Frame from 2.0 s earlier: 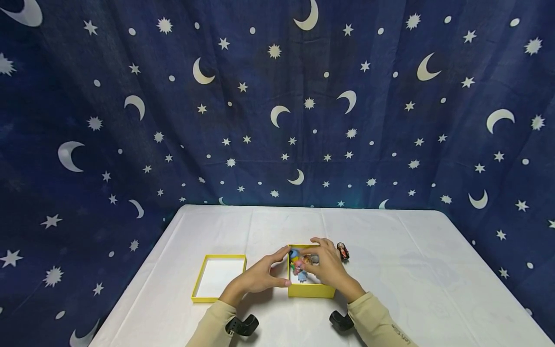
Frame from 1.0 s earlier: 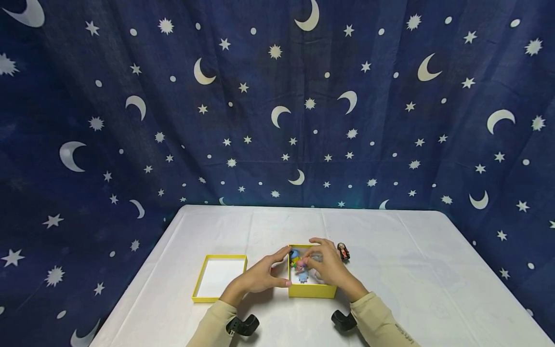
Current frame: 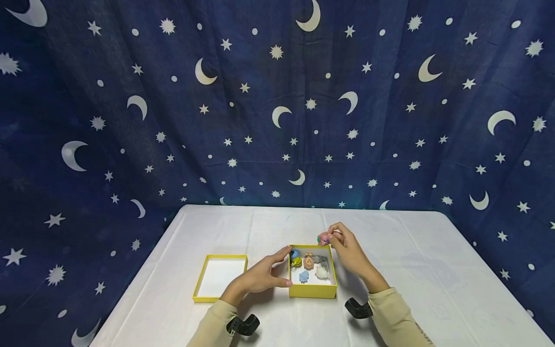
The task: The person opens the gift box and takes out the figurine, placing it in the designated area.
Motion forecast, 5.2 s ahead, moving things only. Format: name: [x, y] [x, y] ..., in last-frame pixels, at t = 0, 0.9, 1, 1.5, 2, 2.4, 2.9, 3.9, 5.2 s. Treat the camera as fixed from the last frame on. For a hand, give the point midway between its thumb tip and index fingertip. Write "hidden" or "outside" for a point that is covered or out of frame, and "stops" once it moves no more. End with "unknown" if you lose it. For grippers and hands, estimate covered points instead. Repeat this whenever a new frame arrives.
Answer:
pink and green figurine: [323, 239] [332, 238] [332, 237] [339, 231] [342, 230] [346, 230] [353, 230] [359, 239] [359, 251]
right hand: [330, 236] [333, 231] [333, 230] [337, 230] [342, 230] [347, 229] [354, 230] [360, 240] [360, 252]

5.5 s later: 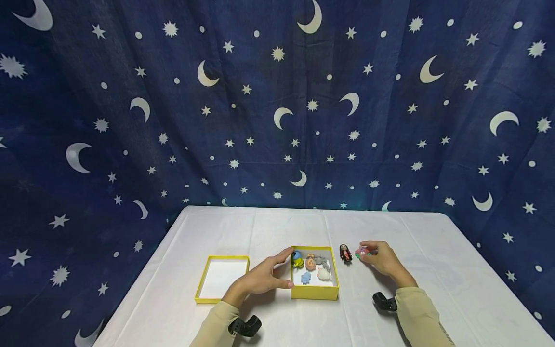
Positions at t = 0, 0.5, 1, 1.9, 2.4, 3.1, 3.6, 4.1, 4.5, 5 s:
right hand: [364, 252] [364, 252] [368, 246] [360, 238] [349, 239] [333, 251] [328, 262] [324, 271] stops

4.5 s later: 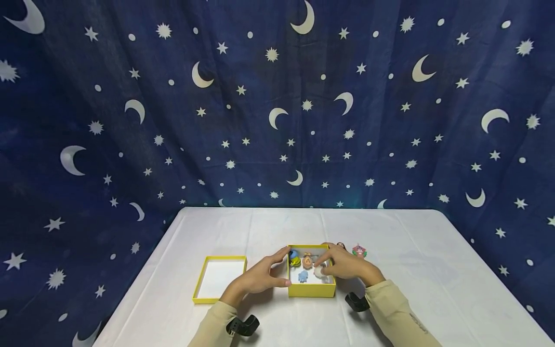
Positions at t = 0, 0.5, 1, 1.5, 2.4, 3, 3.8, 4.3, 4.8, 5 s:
white and orange figurine: [319, 272] [319, 272] [317, 271] [316, 268] [318, 245] [328, 239] [332, 236] [335, 232] [342, 231] [346, 232]
right hand: [320, 273] [321, 274] [321, 273] [319, 269] [319, 244] [327, 237] [332, 230] [334, 231] [341, 230] [344, 231]

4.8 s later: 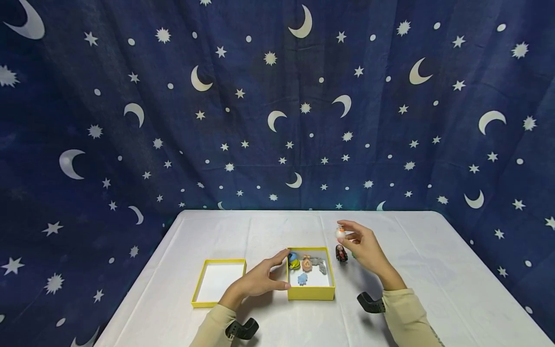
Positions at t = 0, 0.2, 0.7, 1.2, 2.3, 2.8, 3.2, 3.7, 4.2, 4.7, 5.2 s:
white and orange figurine: [341, 233] [345, 233] [351, 233] [359, 233] [367, 236] [372, 239] [375, 244] [374, 249] stops
right hand: [340, 232] [343, 233] [349, 232] [359, 231] [367, 236] [372, 240] [376, 245] stops

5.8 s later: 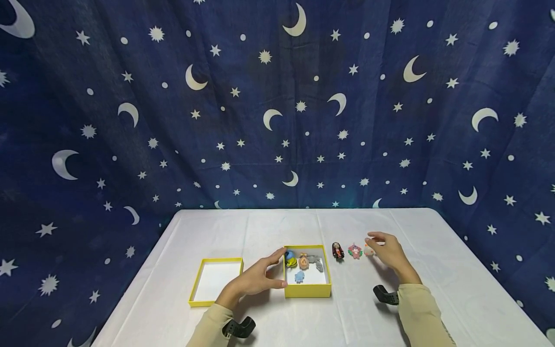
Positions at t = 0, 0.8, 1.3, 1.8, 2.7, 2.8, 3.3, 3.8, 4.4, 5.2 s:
right hand: [370, 238] [357, 236] [343, 239] [328, 244] [306, 259] [305, 260] [301, 271] [300, 275] stops

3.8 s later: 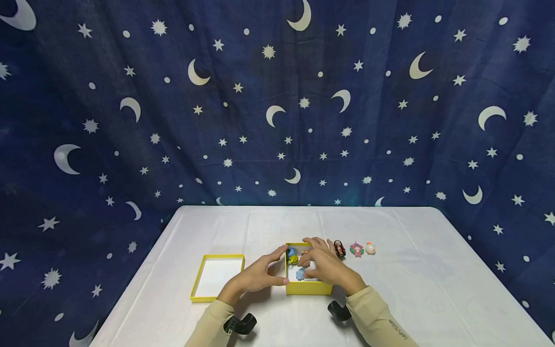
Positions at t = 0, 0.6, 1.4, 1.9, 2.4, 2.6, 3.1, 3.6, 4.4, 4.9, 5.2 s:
small light blue figurine: [300, 275] [300, 275] [301, 273] [299, 267] [304, 256] [307, 250] [311, 240] [314, 236] [323, 229] [330, 223] [338, 220]
right hand: [302, 273] [302, 277] [302, 276] [303, 270] [306, 260] [309, 254] [311, 242] [314, 235] [323, 228] [332, 221] [340, 220]

